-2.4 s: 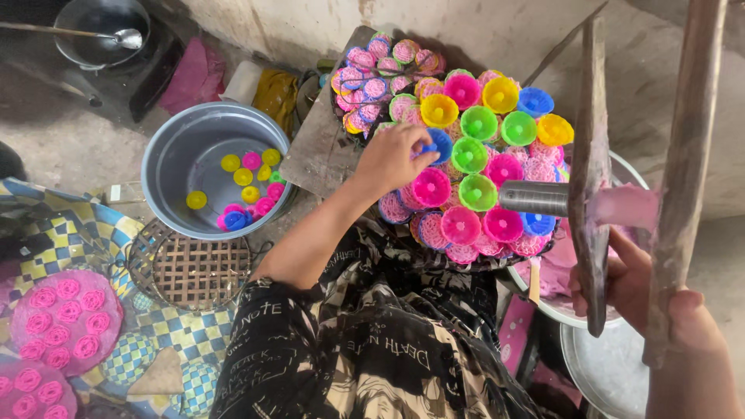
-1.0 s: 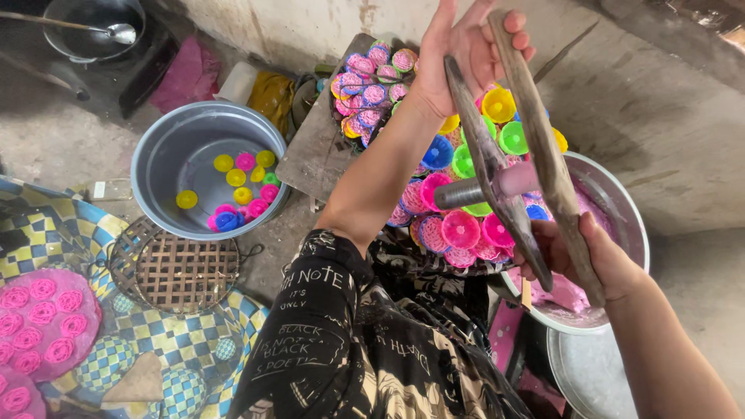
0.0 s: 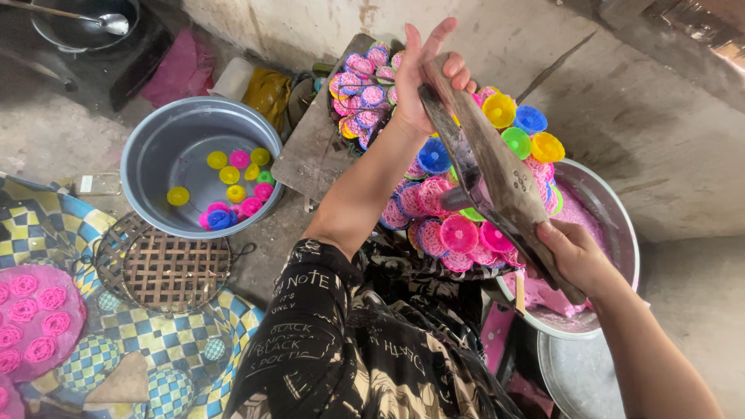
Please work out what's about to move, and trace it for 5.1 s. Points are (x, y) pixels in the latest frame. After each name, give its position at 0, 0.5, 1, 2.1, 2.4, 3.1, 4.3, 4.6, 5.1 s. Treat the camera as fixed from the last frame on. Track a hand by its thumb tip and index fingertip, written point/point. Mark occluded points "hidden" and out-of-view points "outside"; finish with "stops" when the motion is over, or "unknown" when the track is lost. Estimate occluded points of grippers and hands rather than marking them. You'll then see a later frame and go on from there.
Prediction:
wooden press handle with metal barrel: (468, 186) (467, 190) (493, 154) (468, 293) (434, 240) (403, 205) (211, 153) (242, 110) (336, 92)
wooden press handle with white plunger: (503, 180) (494, 179) (525, 150) (581, 377) (711, 377) (498, 244) (316, 172) (358, 166) (420, 170)
wooden dough spatula: (520, 289) (520, 289) (520, 289) (520, 289) (520, 289) (520, 289) (497, 296) (461, 253) (455, 264)
left hand: (404, 28)/(455, 21) (396, 27)/(446, 25) (413, 19)/(469, 17) (453, 289)/(450, 273) (474, 254)/(493, 231) (409, 224)/(422, 195) (207, 152)/(215, 119) (244, 139)/(252, 115) (349, 117)/(351, 93)
right hand: (541, 224)/(528, 246) (526, 227)/(516, 243) (541, 202)/(506, 226) (603, 335)/(659, 289) outside (538, 278)/(557, 253) (488, 294)/(493, 292) (459, 245)/(462, 249) (452, 255)/(454, 271)

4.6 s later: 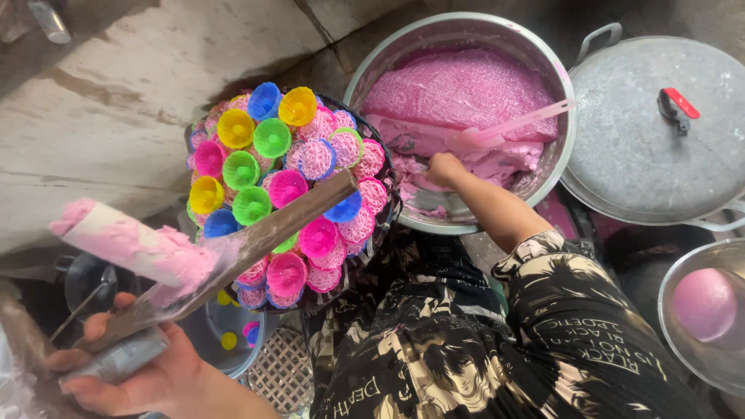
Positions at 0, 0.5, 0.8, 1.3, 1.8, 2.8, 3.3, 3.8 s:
wooden press handle with metal barrel: (41, 370) (49, 309) (32, 314) (35, 336) (193, 286) (439, 171) (435, 159) (444, 157)
wooden press handle with white plunger: (209, 265) (238, 225) (234, 236) (239, 246) (348, 242) (438, 231) (445, 232) (450, 235)
wooden dough spatula: (436, 172) (440, 185) (415, 189) (432, 166) (522, 102) (550, 184) (572, 148) (556, 184)
left hand: (69, 380)/(59, 359) (90, 303)/(76, 283) (79, 318)/(72, 300) (88, 345)/(85, 329) (261, 268)/(231, 244) (441, 189)/(429, 171) (435, 175)/(428, 161) (437, 174)/(428, 162)
right hand: (420, 174)/(430, 172) (423, 188)/(439, 196) (396, 187)/(406, 195) (427, 168)/(434, 173) (530, 114)/(519, 118) (476, 212)/(444, 190) (591, 188)/(609, 139) (480, 215)/(465, 207)

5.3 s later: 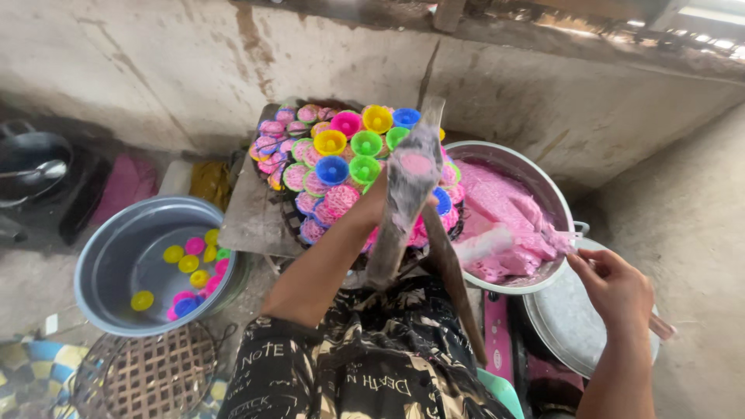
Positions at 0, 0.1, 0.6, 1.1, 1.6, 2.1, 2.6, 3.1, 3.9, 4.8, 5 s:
wooden press handle with metal barrel: (413, 169) (390, 140) (318, 200) (342, 179) (356, 170) (364, 151) (374, 152) (365, 144) (363, 156) (404, 160) (391, 159)
wooden press handle with white plunger: (448, 258) (453, 241) (477, 217) (407, 162) (385, 151) (412, 99) (401, 123) (383, 121) (384, 141) (423, 142) (409, 142)
wooden dough spatula: (594, 270) (574, 271) (537, 266) (504, 262) stops
left hand: (438, 186)/(442, 172) (437, 166)/(442, 149) (353, 226)/(373, 175) (339, 203)/(329, 190) (361, 186)/(356, 169) (289, 66)/outside (264, 56)/(292, 45) (245, 52)/(274, 46) (253, 63)/(284, 66) (301, 57)/(346, 45) (287, 54)/(331, 43)
right hand: (573, 265)/(586, 262) (537, 246)/(548, 238) (543, 225)/(440, 198) (398, 214)/(409, 124) (392, 201)/(396, 132) (483, 136)/(418, 196) (460, 146)/(440, 176) (444, 150)/(441, 175) (440, 175)/(437, 188) (477, 163)/(473, 202) (462, 167)/(459, 200)

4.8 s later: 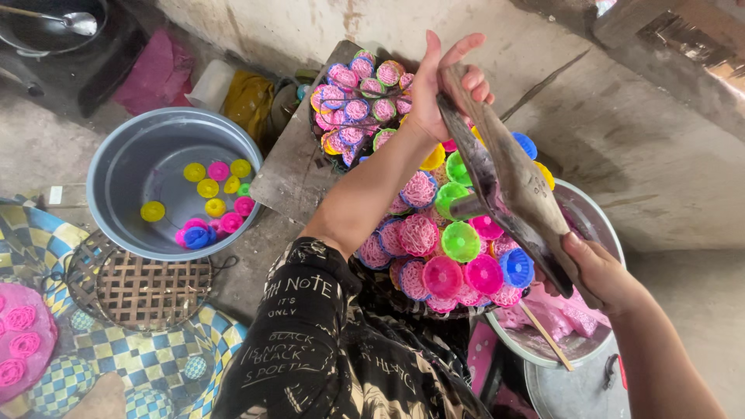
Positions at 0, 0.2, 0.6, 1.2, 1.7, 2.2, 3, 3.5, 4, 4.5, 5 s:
wooden press handle with metal barrel: (491, 198) (477, 191) (492, 200) (481, 203) (496, 158) (569, 291) (488, 268) (474, 260) (476, 209) (274, 204) (348, 179)
wooden press handle with white plunger: (524, 189) (507, 182) (518, 194) (507, 197) (520, 156) (614, 306) hidden hidden hidden (433, 218) (460, 208)
left hand: (425, 31)/(486, 34) (411, 21)/(469, 25) (430, 35)/(482, 48) (417, 35)/(473, 55) outside/(511, 7) (541, 279)/(542, 265) (478, 273)/(493, 248) (465, 282)/(480, 230) (475, 242)/(487, 188) (300, 205)/(304, 178) (367, 180)/(385, 136)
right hand: (570, 232)/(542, 265) (550, 228)/(527, 256) (558, 242)/(543, 264) (540, 248)/(529, 267) (537, 228)/(517, 237) (618, 271)/(669, 239) (253, 398)/(209, 382) (276, 388)/(239, 371) (384, 359)/(383, 340) (551, 294)/(558, 288) (546, 323)/(542, 327)

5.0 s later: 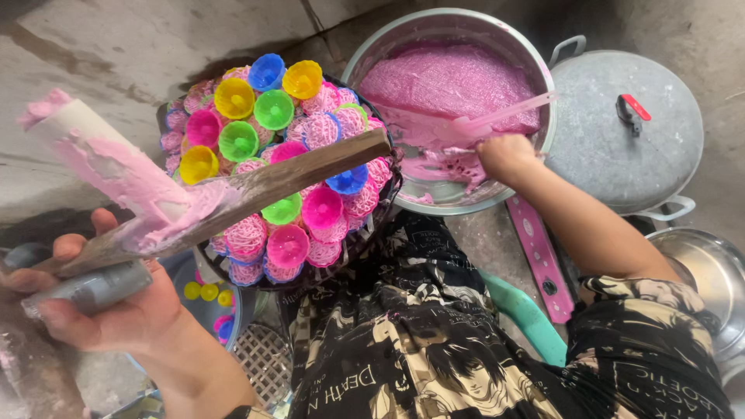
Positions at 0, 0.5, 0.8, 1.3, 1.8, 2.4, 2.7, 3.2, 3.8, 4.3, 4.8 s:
wooden press handle with metal barrel: (23, 320) (15, 316) (6, 340) (60, 276) (62, 293) (72, 298) (73, 316) (277, 245) (334, 231) (324, 224) (331, 219)
wooden press handle with white plunger: (204, 212) (229, 217) (216, 235) (259, 203) (268, 224) (282, 230) (275, 238) (363, 259) (346, 266) (334, 271) (344, 277)
wooden dough spatula: (495, 157) (462, 139) (455, 156) (450, 174) (412, 176) (406, 183) (417, 173) (538, 156) (368, 334) (399, 240) (397, 288)
left hand: (49, 301)/(25, 270) (64, 295)/(54, 271) (46, 329)/(34, 291) (118, 270)/(98, 249) (122, 286)/(95, 261) (135, 287)/(112, 260) (131, 299)/(91, 269) (325, 245)/(311, 214) (335, 241)/(317, 218) (328, 239)/(311, 218) (321, 230)/(308, 209)
right hand: (488, 154)/(493, 158) (445, 132)/(449, 133) (449, 153)/(447, 150) (439, 184)/(453, 191) (397, 177)/(403, 181) (386, 178)/(399, 191) (412, 175)/(413, 181) (565, 172)/(539, 160) (346, 297)/(311, 286) (449, 241)/(431, 193) (396, 265)/(346, 255)

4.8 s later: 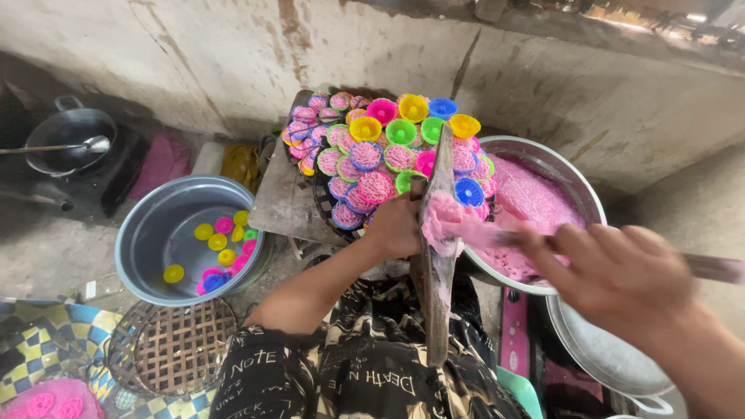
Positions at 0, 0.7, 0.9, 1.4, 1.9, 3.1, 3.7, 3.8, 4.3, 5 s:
wooden press handle with metal barrel: (439, 227) (457, 239) (460, 241) (485, 217) (471, 207) (385, 124) (386, 205) (388, 198) (403, 191) (475, 215)
wooden press handle with white plunger: (418, 277) (433, 288) (435, 293) (462, 277) (486, 262) (474, 222) (498, 182) (490, 177) (436, 165) (614, 190)
wooden dough spatula: (582, 248) (577, 233) (576, 234) (550, 209) (547, 232) (575, 294) stops
left hand: (427, 230)/(425, 210) (450, 246)/(448, 223) (457, 249)/(454, 227) (476, 226)/(476, 205) (469, 216)/(461, 200) (431, 167)/(433, 135) (387, 224)/(401, 190) (389, 216)/(397, 185) (385, 215)/(379, 202) (422, 116)/outside
right hand: (557, 247)/(534, 221) (576, 249)/(584, 220) (532, 250)/(531, 235) (553, 231)/(554, 213) (541, 239)/(555, 230) (575, 252)/(485, 235) (495, 227)/(528, 141) (466, 223)/(515, 133) (425, 234)/(442, 158) (575, 239)/(501, 272)

